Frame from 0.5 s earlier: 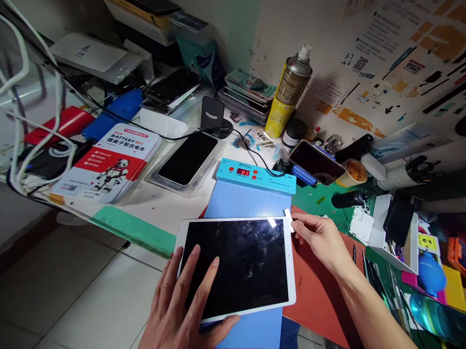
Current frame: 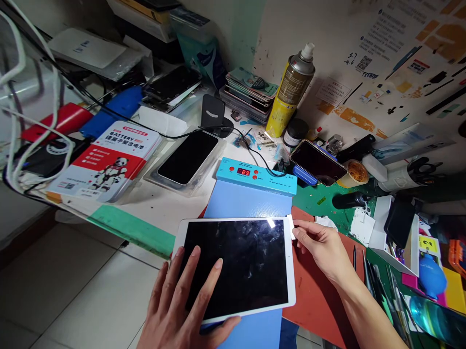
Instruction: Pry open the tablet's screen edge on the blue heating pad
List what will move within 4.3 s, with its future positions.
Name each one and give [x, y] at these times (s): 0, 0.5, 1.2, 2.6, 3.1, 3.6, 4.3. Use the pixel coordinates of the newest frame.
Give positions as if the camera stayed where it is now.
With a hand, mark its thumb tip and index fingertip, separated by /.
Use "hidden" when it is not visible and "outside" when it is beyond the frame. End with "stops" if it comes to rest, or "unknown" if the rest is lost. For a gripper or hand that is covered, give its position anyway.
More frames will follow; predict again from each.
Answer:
thin white pry card: [291, 227] [292, 231] [293, 235] [293, 240] [294, 251] [295, 261] [296, 276]
left hand: [226, 296]/[221, 262] [243, 308]/[225, 262] [226, 301]/[222, 264] [185, 272]/[173, 236] stops
right hand: [293, 228]/[286, 223] [293, 232]/[287, 230] [293, 234]/[288, 230] [295, 237]/[284, 236] [295, 249]/[284, 246] [298, 259]/[285, 255] [299, 275]/[286, 263]

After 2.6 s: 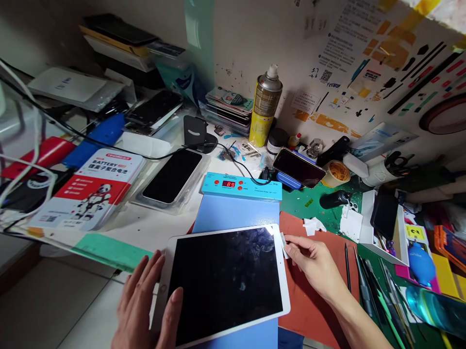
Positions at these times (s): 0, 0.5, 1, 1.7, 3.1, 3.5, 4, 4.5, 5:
white tablet with black screen: [224, 282] [224, 282] [225, 283] [225, 280] [225, 284] [230, 287] [266, 232] [258, 339] outside
thin white pry card: [284, 245] [286, 257] [288, 267] [290, 282] [294, 306] hidden hidden hidden hidden
right hand: [283, 243]/[276, 242] [284, 254]/[277, 253] [287, 265]/[279, 261] [290, 281]/[280, 270] [285, 265]/[282, 264] [287, 253]/[282, 262] [308, 203]/[292, 193] [304, 257]/[274, 258] unknown

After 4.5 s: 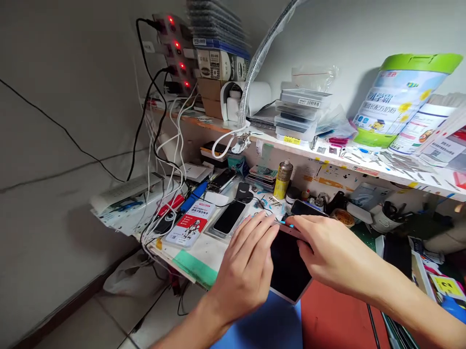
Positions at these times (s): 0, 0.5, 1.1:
white tablet with black screen: [287, 264] [300, 271] [305, 275]
left hand: [261, 253]/[280, 232] [277, 254]/[296, 242] [283, 270]/[308, 256]
right hand: [305, 243]/[292, 243] [336, 260]/[329, 259] [329, 260]/[319, 274]

